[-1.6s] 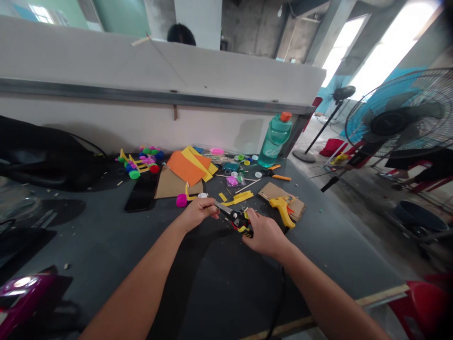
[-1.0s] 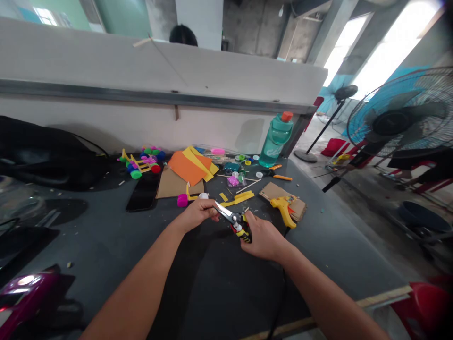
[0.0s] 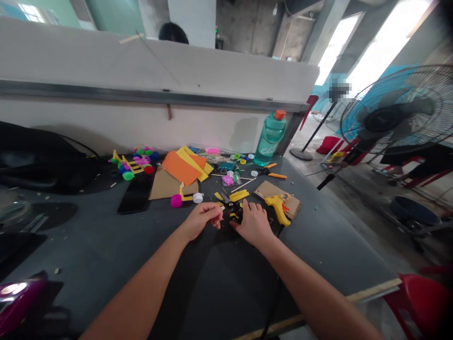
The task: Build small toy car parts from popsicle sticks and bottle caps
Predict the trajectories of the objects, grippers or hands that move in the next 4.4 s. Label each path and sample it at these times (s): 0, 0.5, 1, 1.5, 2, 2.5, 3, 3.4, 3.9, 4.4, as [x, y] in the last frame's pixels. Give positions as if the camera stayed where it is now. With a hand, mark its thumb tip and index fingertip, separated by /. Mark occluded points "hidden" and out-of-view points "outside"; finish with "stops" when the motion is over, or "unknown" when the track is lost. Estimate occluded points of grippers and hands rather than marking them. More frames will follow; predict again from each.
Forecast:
small wooden stick piece: [222, 208] [231, 214] [230, 216] [233, 222] [231, 218] [233, 214] [233, 214] [234, 210] [234, 216] [215, 201]
left hand: [223, 210]/[220, 221] [233, 216]/[231, 225] [234, 218]/[230, 227] [235, 224]/[232, 232] [234, 219]/[229, 230] [232, 216]/[233, 224] [237, 218]/[237, 210] [233, 212]/[235, 211] [237, 219]/[238, 219] [218, 200]/[219, 201]
right hand: [234, 222]/[243, 201] [233, 216]/[230, 214] [233, 216]/[230, 219] [235, 220]/[238, 222] [232, 217]/[233, 220] [238, 212]/[238, 216] [237, 212]/[237, 216] [236, 212]/[237, 213] [236, 215]/[237, 217] [238, 227]/[246, 207]

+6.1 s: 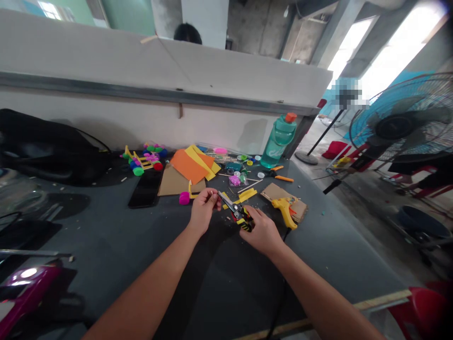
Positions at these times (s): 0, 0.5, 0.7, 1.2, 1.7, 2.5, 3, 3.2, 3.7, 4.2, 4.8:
yellow and black metal snips: [240, 214] [241, 214] [240, 215] [240, 215] [240, 215] [240, 204] stops
small wooden stick piece: [219, 194] [219, 194] [219, 193] [218, 193] [219, 195] [223, 197] [237, 210] stops
left hand: [219, 194]/[218, 195] [219, 194]/[218, 195] [220, 194]/[218, 194] [219, 194]/[218, 195] [220, 195]/[217, 195] [226, 197]/[225, 203] [239, 208]/[236, 217] [241, 210]/[238, 219] [239, 207]/[236, 217] [241, 209]/[237, 218] [244, 214]/[244, 224]
right hand: [246, 228]/[243, 207] [247, 228]/[244, 209] [246, 228]/[242, 209] [245, 228]/[243, 207] [248, 229]/[243, 210] [239, 215]/[247, 197] [240, 211]/[238, 212] [243, 211]/[242, 215] [242, 213]/[241, 206] stops

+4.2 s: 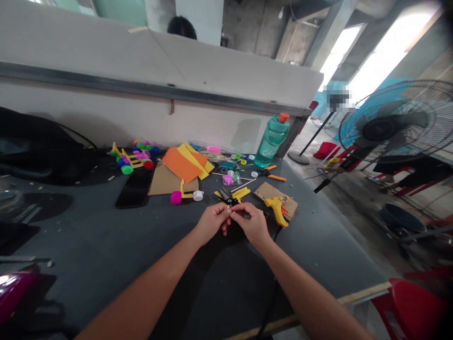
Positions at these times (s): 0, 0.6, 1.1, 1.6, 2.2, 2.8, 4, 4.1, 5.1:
small wooden stick piece: [230, 210] [233, 210] [235, 208] [236, 211] [238, 212] [235, 211] [238, 208] [238, 208] [212, 196]
left hand: [234, 208]/[230, 218] [237, 214]/[237, 224] [237, 211]/[236, 220] [239, 215]/[236, 222] [238, 214]/[237, 217] [237, 213]/[234, 217] [238, 209]/[244, 208] [236, 209]/[242, 208] [212, 195]/[214, 201]
right hand: [235, 212]/[234, 212] [236, 210]/[235, 208] [236, 210]/[233, 207] [239, 209]/[237, 212] [241, 209]/[240, 212] [237, 210]/[237, 211] [237, 211]/[236, 215] [236, 212]/[235, 215] [243, 226]/[244, 211]

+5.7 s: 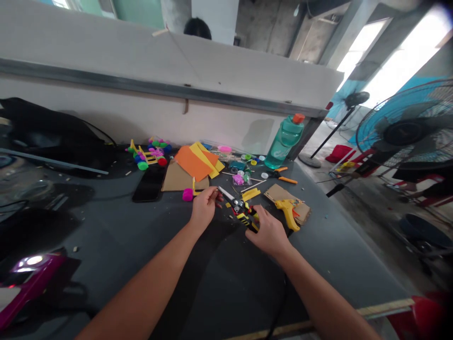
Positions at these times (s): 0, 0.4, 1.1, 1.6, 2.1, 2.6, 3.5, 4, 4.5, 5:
yellow and black metal snips: [241, 211] [241, 211] [240, 212] [240, 212] [240, 213] [245, 209] [252, 203] stops
small wooden stick piece: [217, 189] [218, 190] [218, 191] [218, 191] [219, 191] [222, 192] [249, 212] [249, 215] [249, 213] [258, 208]
left hand: [220, 190]/[222, 194] [219, 191]/[222, 195] [219, 191]/[222, 197] [220, 192]/[222, 198] [219, 193]/[223, 198] [220, 193]/[224, 194] [251, 214]/[247, 213] [252, 217]/[247, 215] [252, 217]/[249, 216] [239, 206]/[237, 205]
right hand: [251, 229]/[251, 210] [251, 229]/[250, 210] [249, 230]/[250, 212] [249, 230]/[251, 215] [248, 232]/[250, 217] [250, 226]/[253, 213] [254, 215]/[250, 212] [254, 215]/[250, 217] [250, 215]/[250, 216] [263, 205]/[261, 207]

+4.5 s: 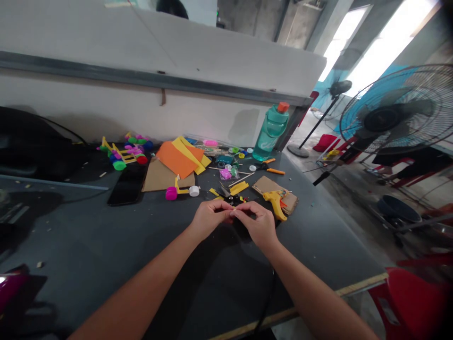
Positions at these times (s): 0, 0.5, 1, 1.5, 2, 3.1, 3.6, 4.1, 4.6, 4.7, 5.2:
yellow and black metal snips: [234, 199] [234, 199] [234, 199] [234, 199] [234, 204] [229, 209] stops
small wooden stick piece: [234, 209] [243, 203] [234, 210] [234, 206] [224, 199] [206, 188] [205, 191] stops
left hand: [237, 213]/[234, 212] [224, 203]/[223, 201] [235, 211]/[240, 205] [234, 208]/[237, 206] [226, 201]/[223, 202] [208, 189]/[210, 193] [207, 192]/[209, 195] stops
right hand: [235, 211]/[235, 212] [248, 199]/[247, 202] [239, 205]/[237, 208] [236, 206]/[234, 211] [234, 216]/[240, 198] [238, 225]/[234, 203] stops

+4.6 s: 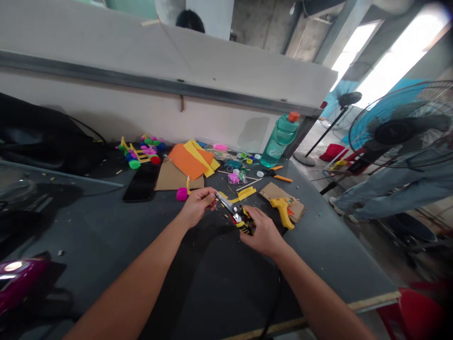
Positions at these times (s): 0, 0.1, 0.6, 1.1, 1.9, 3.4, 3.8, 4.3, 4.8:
yellow and black metal snips: [238, 214] [238, 214] [238, 214] [238, 214] [242, 207] [224, 211] stops
small wooden stick piece: [216, 194] [216, 194] [217, 194] [216, 194] [232, 204] [237, 211] [208, 183] [198, 190] [198, 191]
left hand: [218, 194]/[218, 197] [218, 195]/[218, 197] [218, 194]/[218, 197] [218, 195]/[218, 197] [232, 205]/[233, 200] [238, 211]/[237, 218] [218, 211]/[217, 214] [176, 197]/[176, 193] [183, 196]/[188, 195]
right hand: [246, 231]/[240, 208] [246, 230]/[241, 207] [247, 229]/[242, 207] [247, 230]/[242, 208] [241, 215]/[246, 198] [241, 210]/[240, 208] [211, 181]/[212, 184] [200, 187]/[201, 192] [200, 189]/[202, 193]

